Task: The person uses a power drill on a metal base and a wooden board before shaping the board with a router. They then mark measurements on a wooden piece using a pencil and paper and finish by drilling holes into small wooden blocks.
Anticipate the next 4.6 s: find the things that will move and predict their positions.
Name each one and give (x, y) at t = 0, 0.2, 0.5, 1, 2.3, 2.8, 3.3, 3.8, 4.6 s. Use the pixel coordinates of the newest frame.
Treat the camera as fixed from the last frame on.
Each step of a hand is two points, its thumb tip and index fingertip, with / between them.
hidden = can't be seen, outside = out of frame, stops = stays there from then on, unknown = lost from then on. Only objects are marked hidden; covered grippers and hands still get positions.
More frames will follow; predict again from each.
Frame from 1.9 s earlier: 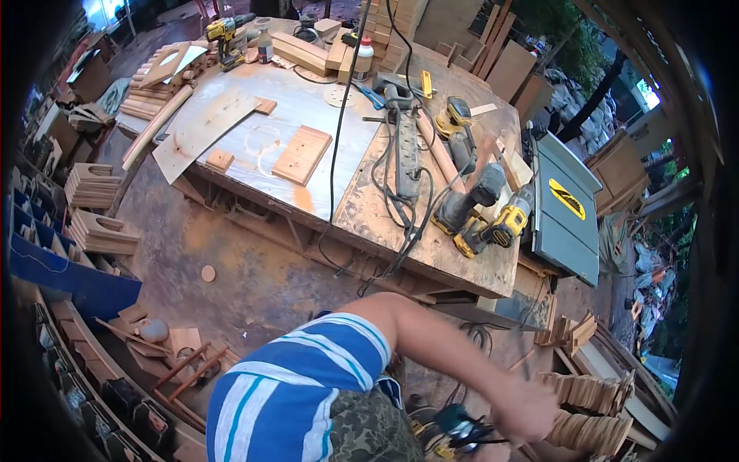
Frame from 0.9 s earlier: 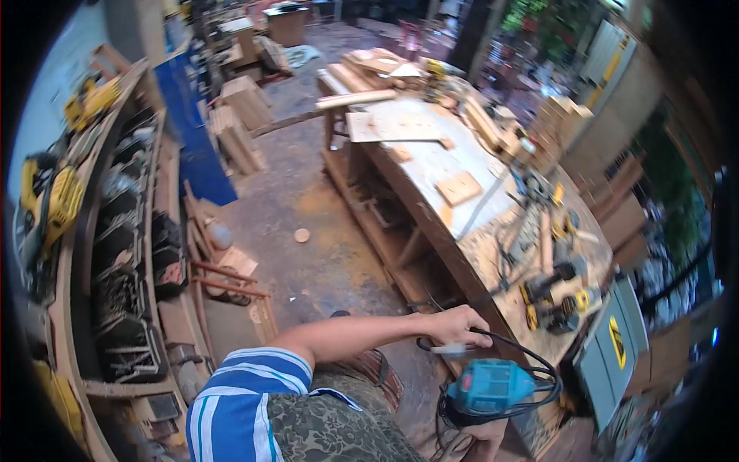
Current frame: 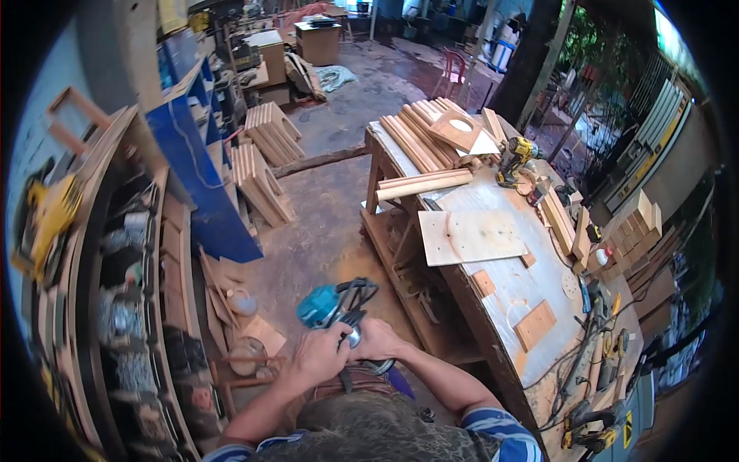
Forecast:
teal trim router with black cord: (330, 314) (296, 255) (286, 136) (318, 83) (344, 39) (338, 32) (327, 30) (313, 30) (300, 42)
left hand: (350, 343)/(348, 332) (331, 272)/(327, 260) (239, 172)/(238, 172) (265, 105)/(262, 104) (349, 39)/(348, 39) (343, 32)/(341, 34) (330, 29)/(329, 30) (315, 25)/(313, 29) (279, 46)/(277, 46)
right hand: (346, 355)/(358, 337) (316, 288)/(324, 277) (285, 152)/(284, 151) (309, 86)/(310, 93) (345, 41)/(348, 40) (342, 32)/(340, 29) (331, 30)/(331, 30) (316, 32)/(314, 35) (303, 40)/(301, 43)

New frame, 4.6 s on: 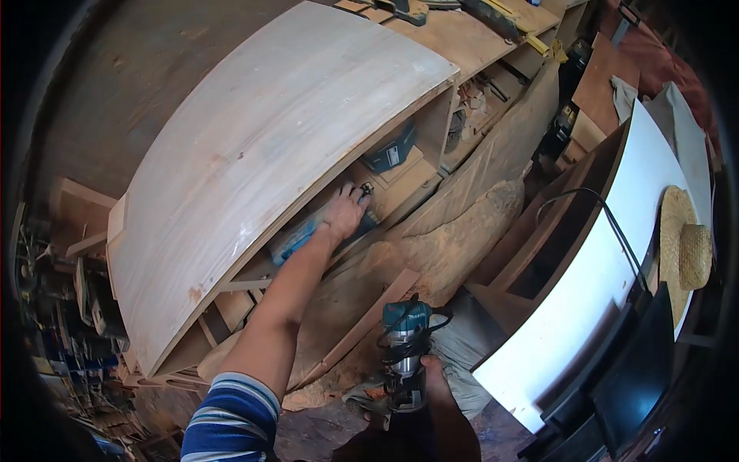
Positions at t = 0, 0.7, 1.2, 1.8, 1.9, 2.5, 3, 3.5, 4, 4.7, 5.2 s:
teal trim router with black cord: (405, 346) (344, 217) hidden hidden hidden hidden hidden hidden hidden hidden hidden
blue plastic tool case: (318, 229) (314, 219) (304, 238) (292, 261) (296, 253) (326, 232) (326, 232) hidden hidden hidden hidden
left hand: (360, 214)/(365, 196) (319, 216)/(306, 198) (319, 217)/(310, 206) (328, 218)/(320, 200) (334, 215)/(327, 192) (326, 253)/(313, 224) outside/(328, 461) outside outside outside outside
right hand: (426, 361)/(403, 351) (337, 195)/(350, 196) (303, 206)/(309, 191) (321, 238)/(324, 225) (329, 232)/(334, 216) (361, 237)/(369, 221) (386, 394)/(387, 385) (295, 454)/(294, 444) (267, 459)/(269, 454) (189, 436)/(190, 431) (164, 421)/(166, 421)

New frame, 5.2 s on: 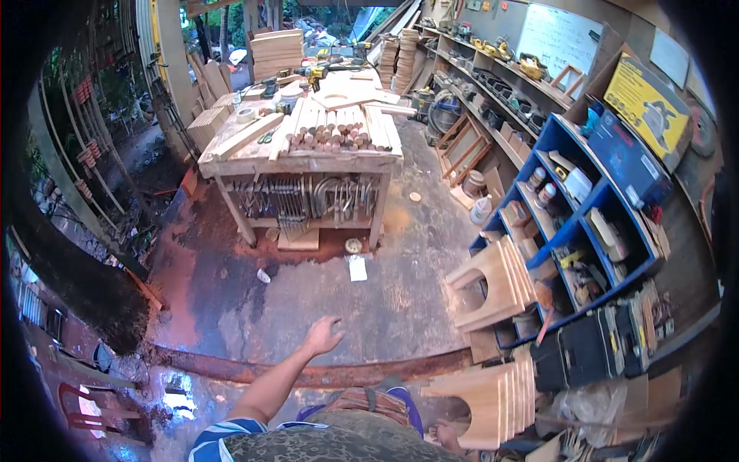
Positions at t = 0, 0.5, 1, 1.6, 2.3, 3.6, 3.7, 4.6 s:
wooden board with round hole: (344, 102) (344, 102) (344, 99) (351, 90) (420, 109) (394, 98) (389, 99) (379, 93)
white printed paper sheet: hidden hidden (342, 94) (342, 94) (342, 94) (359, 84) (369, 85) (395, 75)
left hand: (343, 333)/(339, 320) (401, 166)/(393, 159) (333, 95)/(319, 98) (341, 87)/(331, 88) (401, 93)/(391, 89) (379, 88)/(376, 95) (384, 89)/(382, 95) (405, 81)/(403, 83)
right hand: (436, 425)/(432, 420) (476, 280)/(474, 280) (426, 135)/(423, 135) (430, 121)/(426, 121) (442, 101)/(434, 103) (410, 89)/(405, 95) (404, 89)/(399, 95) (398, 91)/(401, 96)

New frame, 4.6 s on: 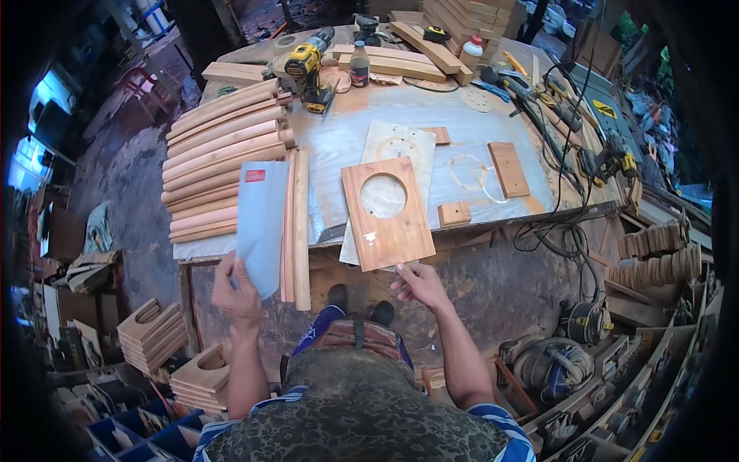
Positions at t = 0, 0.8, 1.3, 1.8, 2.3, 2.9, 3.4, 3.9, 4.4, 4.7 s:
white printed paper sheet: (261, 225) (348, 153) (365, 161) stops
wooden pencil: hidden hidden (444, 270) (447, 224) (454, 218) (411, 195) (417, 195) (404, 208) (410, 190) (426, 190)
pale plywood base sheet: (390, 191) (390, 191) (390, 191) (396, 256) (402, 257) (402, 257) (402, 257) (402, 257) (402, 258) (403, 251)
left hand: (240, 259)/(235, 252) (355, 181)/(353, 181) (368, 246)/(355, 218) (379, 250)/(357, 225) (399, 245)/(379, 224) (384, 244)/(347, 229) (382, 247)/(347, 232) (383, 247)/(348, 230) (403, 243)/(351, 235) (398, 239)/(349, 228)
right hand: (397, 265)/(397, 279) (498, 428)/(509, 416) (433, 266)/(435, 263) (419, 229)/(419, 232) (428, 225)/(429, 222) (394, 198)/(386, 201) (394, 205)/(383, 211) (381, 218)/(377, 219) (392, 207)/(390, 208) (401, 207)/(400, 207)

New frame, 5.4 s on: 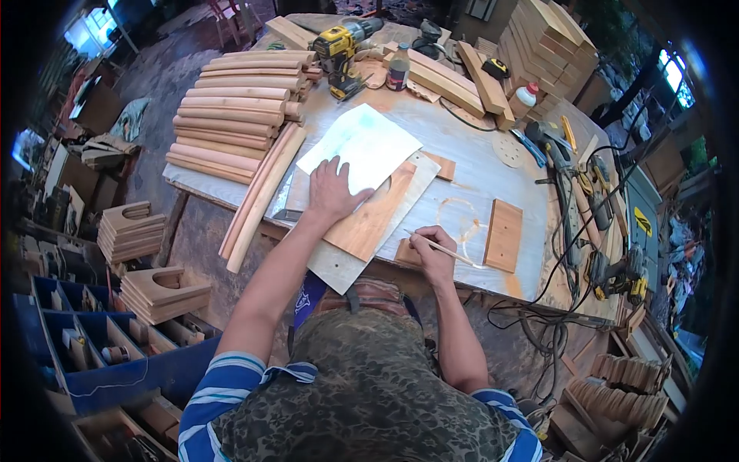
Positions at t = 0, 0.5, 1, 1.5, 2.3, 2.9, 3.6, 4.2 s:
wooden board with round hole: (367, 217) (367, 217) (367, 217) (367, 217) (367, 217) (357, 199) (361, 210) (333, 158)
white printed paper sheet: (360, 148) (357, 137) (308, 121) (327, 148) (322, 163) (322, 152) (335, 179) (356, 200)
wooden pencil: (441, 247) (436, 239) (431, 235) (430, 211) (424, 198) (401, 190) (406, 195) (409, 221)
left hand: (366, 186)/(349, 169) (348, 179)/(340, 171) (309, 173)/(307, 166) (314, 189)/(312, 184) (311, 203)/(307, 200) (293, 217)/(294, 215) (316, 222)/(313, 225) (326, 192)/(306, 175)
right hand: (415, 237)/(416, 235) (407, 227)/(408, 226) (406, 221)/(406, 221) (406, 198)/(405, 200) (416, 205)/(424, 207) (380, 205)/(396, 203) (384, 212)/(398, 210) (386, 232)/(395, 241)

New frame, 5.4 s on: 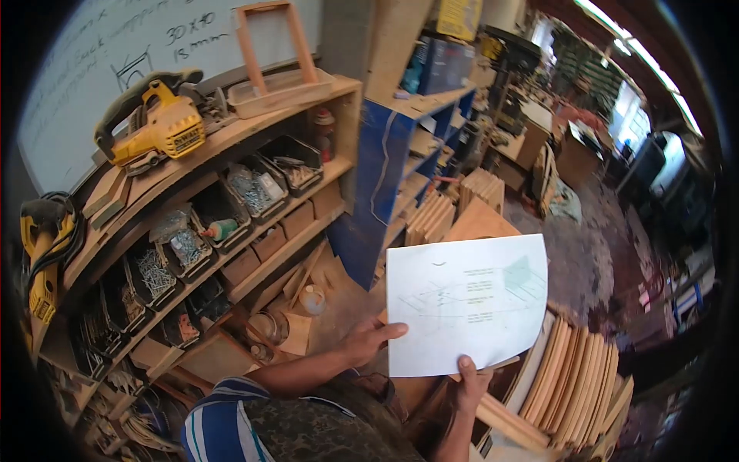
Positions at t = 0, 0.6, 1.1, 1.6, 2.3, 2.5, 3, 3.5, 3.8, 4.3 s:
wooden board with round hole: (476, 225) (390, 22) (343, 16) (333, 37) stops
white printed paper sheet: (465, 304) (416, 77) (365, 42) (377, 38) (375, 35) (360, 20) (344, 25) (342, 35) outside outside
wooden pencil: (499, 365) (437, 160) (386, 60) (423, 37) outside outside outside (364, 14) outside outside
left hand: (406, 328)/(413, 318) (352, 122)/(362, 119) (340, 209)/(334, 207) (348, 226)/(342, 226) (336, 171)/(333, 159) (332, 168)/(329, 157) (314, 172)/(311, 163) (314, 189)/(310, 180) (281, 138)/(278, 126) outside
right hand: (463, 358)/(480, 338) (436, 95)/(448, 89) (363, 55)/(370, 57) (394, 31)/(398, 32) (385, 4)/(396, 2) outside (361, 8)/(373, 11) (357, 23)/(374, 18) outside outside

